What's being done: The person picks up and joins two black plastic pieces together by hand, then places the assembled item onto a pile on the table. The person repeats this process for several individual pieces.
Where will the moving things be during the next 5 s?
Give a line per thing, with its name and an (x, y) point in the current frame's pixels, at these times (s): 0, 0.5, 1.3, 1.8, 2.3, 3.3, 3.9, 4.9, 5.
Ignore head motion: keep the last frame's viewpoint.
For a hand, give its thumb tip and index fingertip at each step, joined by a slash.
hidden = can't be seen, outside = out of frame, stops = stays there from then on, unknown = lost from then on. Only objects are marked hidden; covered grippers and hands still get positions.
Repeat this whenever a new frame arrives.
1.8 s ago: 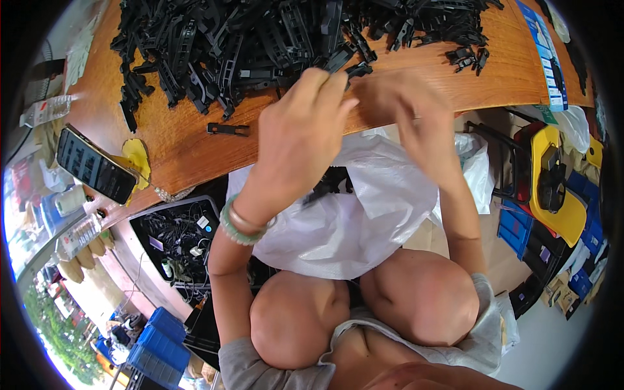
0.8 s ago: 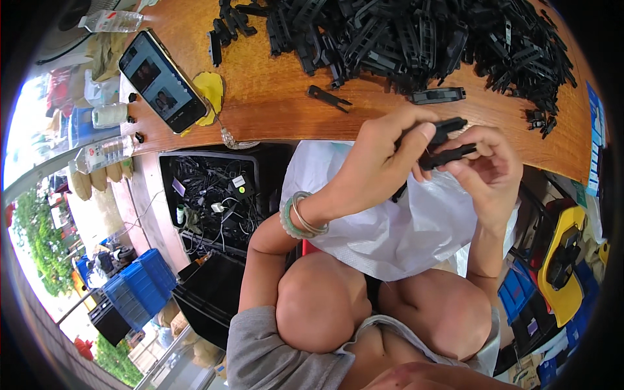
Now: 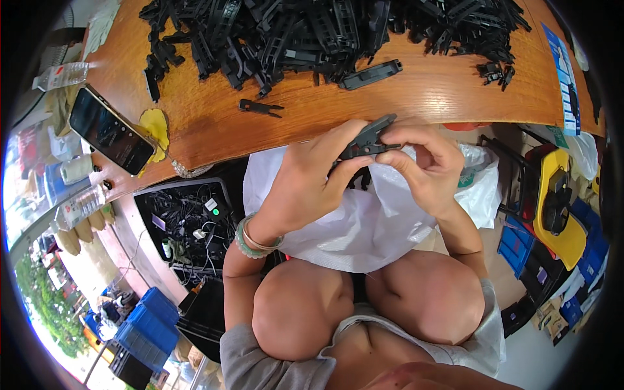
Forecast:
black plastic housing: (369, 135) (371, 151) hidden hidden hidden hidden hidden hidden hidden
black plastic housing: (371, 75) (371, 75) (371, 75) (363, 91) (358, 120) (384, 136) (381, 151) hidden hidden
black plastic forked clip: hidden hidden hidden hidden (421, 68) (394, 149) (390, 157) hidden hidden
black plastic forked clip: (260, 107) (260, 107) (260, 107) (260, 107) (260, 107) (260, 107) (260, 107) (311, 127) (320, 131)
black plastic housing: hidden hidden hidden hidden hidden hidden hidden (266, 34) (272, 47)
left hand: (368, 160)/(365, 119) (368, 166)/(366, 137) (369, 110)/(373, 82) (350, 113)/(350, 88) (342, 133)/(342, 126) (389, 159)/(388, 126) (382, 167)/(382, 135) (278, 60)/(261, 40) (279, 68)/(264, 48)
right hand: (378, 156)/(384, 127) (377, 156)/(380, 129) (390, 148)/(388, 132) (398, 54)/(389, 25) (436, 76)/(427, 62) (395, 149)/(400, 134) (389, 155)/(396, 128) (318, 132)/(320, 124) (329, 134)/(330, 125)

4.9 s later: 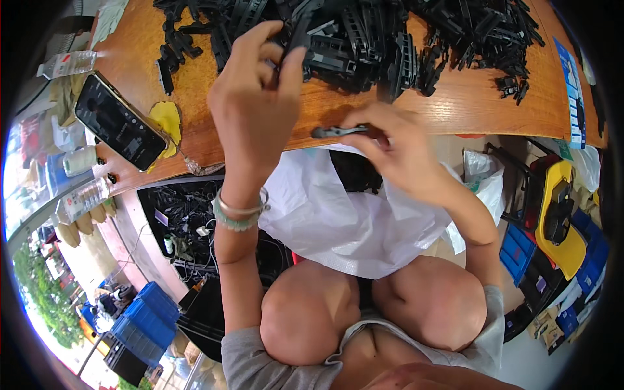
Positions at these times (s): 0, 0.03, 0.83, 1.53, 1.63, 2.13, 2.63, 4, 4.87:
black plastic forked clip: (339, 131) (350, 135) (406, 160) hidden hidden hidden hidden hidden hidden
black plastic housing: (298, 31) (304, 45) (385, 147) hidden hidden hidden hidden hidden hidden
black plastic forked clip: hidden hidden (339, 106) (331, 99) (330, 98) (372, 120) (381, 151) (389, 161) hidden
black plastic housing: hidden hidden (324, 61) (324, 61) (332, 61) (352, 93) (371, 128) (382, 154) hidden
left hand: (308, 59)/(292, 36) (309, 67)/(295, 45) (378, 162)/(384, 131) (342, 123)/(348, 97) (325, 74)/(327, 54) (316, 88)/(315, 75) (373, 136)/(366, 111) (376, 172)/(376, 137) (340, 70)/(349, 49)
right hand: (343, 136)/(345, 127) (354, 138)/(356, 130) (395, 158)/(406, 122) (350, 136)/(352, 112) (342, 120)/(342, 102) (369, 125)/(364, 102) (393, 150)/(395, 136) (388, 163)/(396, 133) (405, 116)/(403, 100)

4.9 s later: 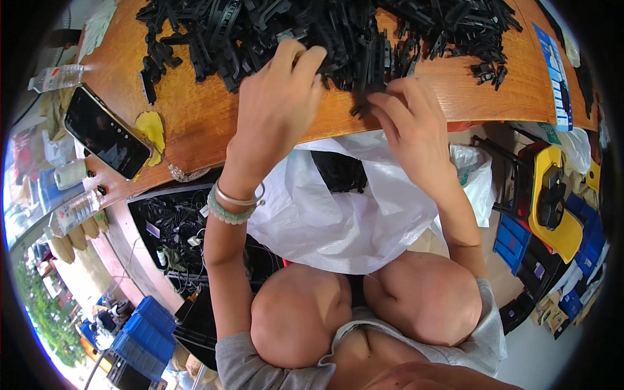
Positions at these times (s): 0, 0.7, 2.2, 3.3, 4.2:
black plastic housing: hidden (324, 125) (371, 147) hidden hidden
black plastic forked clip: (363, 105) (400, 111) (378, 155) hidden hidden
black plastic housing: hidden hidden hidden (344, 95) (376, 138)
black plastic forked clip: hidden hidden hidden (409, 97) (387, 150)
left hand: (314, 70)/(321, 48) (320, 121)/(317, 117) (371, 165)/(374, 133) (331, 98)/(343, 79) (373, 155)/(372, 118)
right hand: (382, 111)/(379, 95) (399, 113)/(399, 84) (382, 154)/(386, 129) (420, 119)/(419, 98) (389, 140)/(399, 99)

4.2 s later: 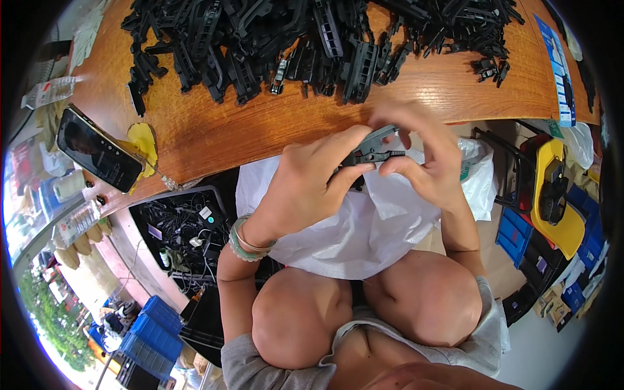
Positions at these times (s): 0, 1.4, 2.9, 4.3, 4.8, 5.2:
black plastic housing: hidden (287, 47) (362, 157) hidden hidden hidden
black plastic forked clip: hidden (420, 91) (373, 164) hidden hidden hidden
black plastic housing: hidden hidden hidden (366, 123) (365, 136) (373, 138)
left hand: (364, 160)/(362, 123) (291, 49)/(286, 50) (364, 174)/(368, 136) (359, 119)/(366, 105) (363, 156)/(367, 116) (369, 157)/(372, 123)
right hand: (380, 145)/(390, 102) (409, 96)/(413, 80) (370, 166)/(380, 133) (387, 145)/(387, 131) (378, 143)/(389, 107) (377, 146)/(389, 118)

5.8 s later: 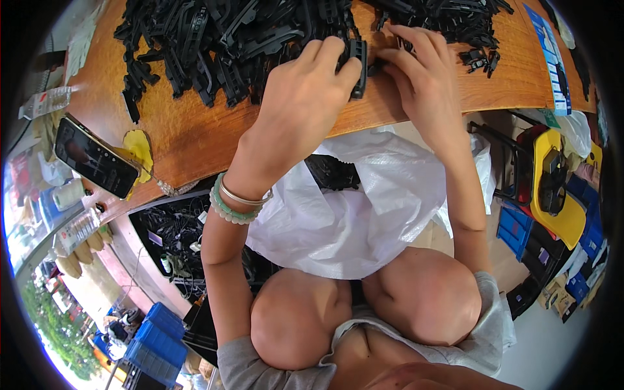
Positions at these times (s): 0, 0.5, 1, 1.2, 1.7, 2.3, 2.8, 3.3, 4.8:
black plastic housing: (357, 68) (381, 54) (387, 102) (392, 114) (373, 150) hidden hidden hidden hidden
black plastic forked clip: (378, 64) (403, 106) (399, 117) (401, 122) (384, 153) hidden hidden hidden hidden
black plastic housing: hidden hidden hidden hidden hidden (373, 60) (345, 93) (376, 127) hidden
black plastic forked clip: hidden hidden hidden hidden hidden (447, 75) (446, 123) (383, 142) hidden
long black plastic piece: hidden (394, 50) (394, 50) (394, 50) (394, 50) (394, 50) (394, 50) (394, 50) (417, 47)
left hand: (329, 75)/(352, 61) (361, 56)/(363, 48) (378, 126)/(379, 88) (381, 129)/(384, 97) (383, 109)/(388, 84) (377, 87)/(364, 72) (326, 85)/(328, 90) (373, 146)/(376, 117) (239, 34)/(229, 31)
right hand: (395, 62)/(390, 46) (419, 104)/(420, 90) (404, 109)/(411, 85) (400, 126)/(402, 91) (394, 143)/(395, 119) (449, 82)/(448, 64) (439, 125)/(442, 95) (393, 143)/(394, 122) (430, 55)/(435, 47)

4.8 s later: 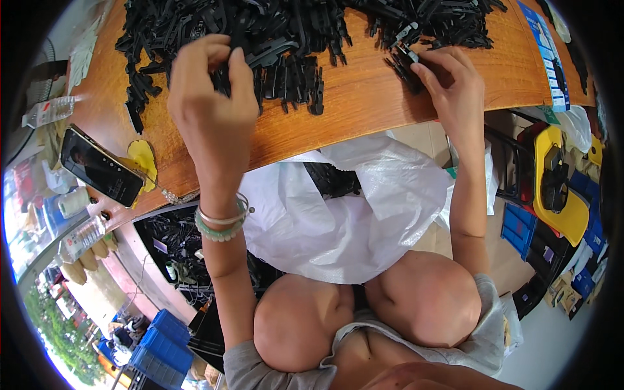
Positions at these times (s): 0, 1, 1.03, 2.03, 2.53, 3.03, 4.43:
black plastic housing: hidden (331, 108) (332, 108) (305, 119) (327, 128) (338, 128) (342, 152)
long black plastic piece: (407, 54) (359, 81) (358, 82) (344, 70) stops
black plastic forked clip: (404, 73) hidden hidden (403, 74) (386, 85) (345, 147) (351, 159)
left hand: (237, 52)/(228, 49) (321, 103)/(329, 96) (320, 103)/(328, 96) (287, 122)/(297, 113) (316, 125)/(322, 114) (319, 122)/(332, 115) (342, 168)/(336, 138)
right hand: (421, 61)/(425, 53) (381, 71)/(371, 68) (380, 73)/(370, 69) (398, 75)/(402, 55) (383, 89)/(377, 72) (368, 141)/(351, 128) (347, 163)/(349, 131)

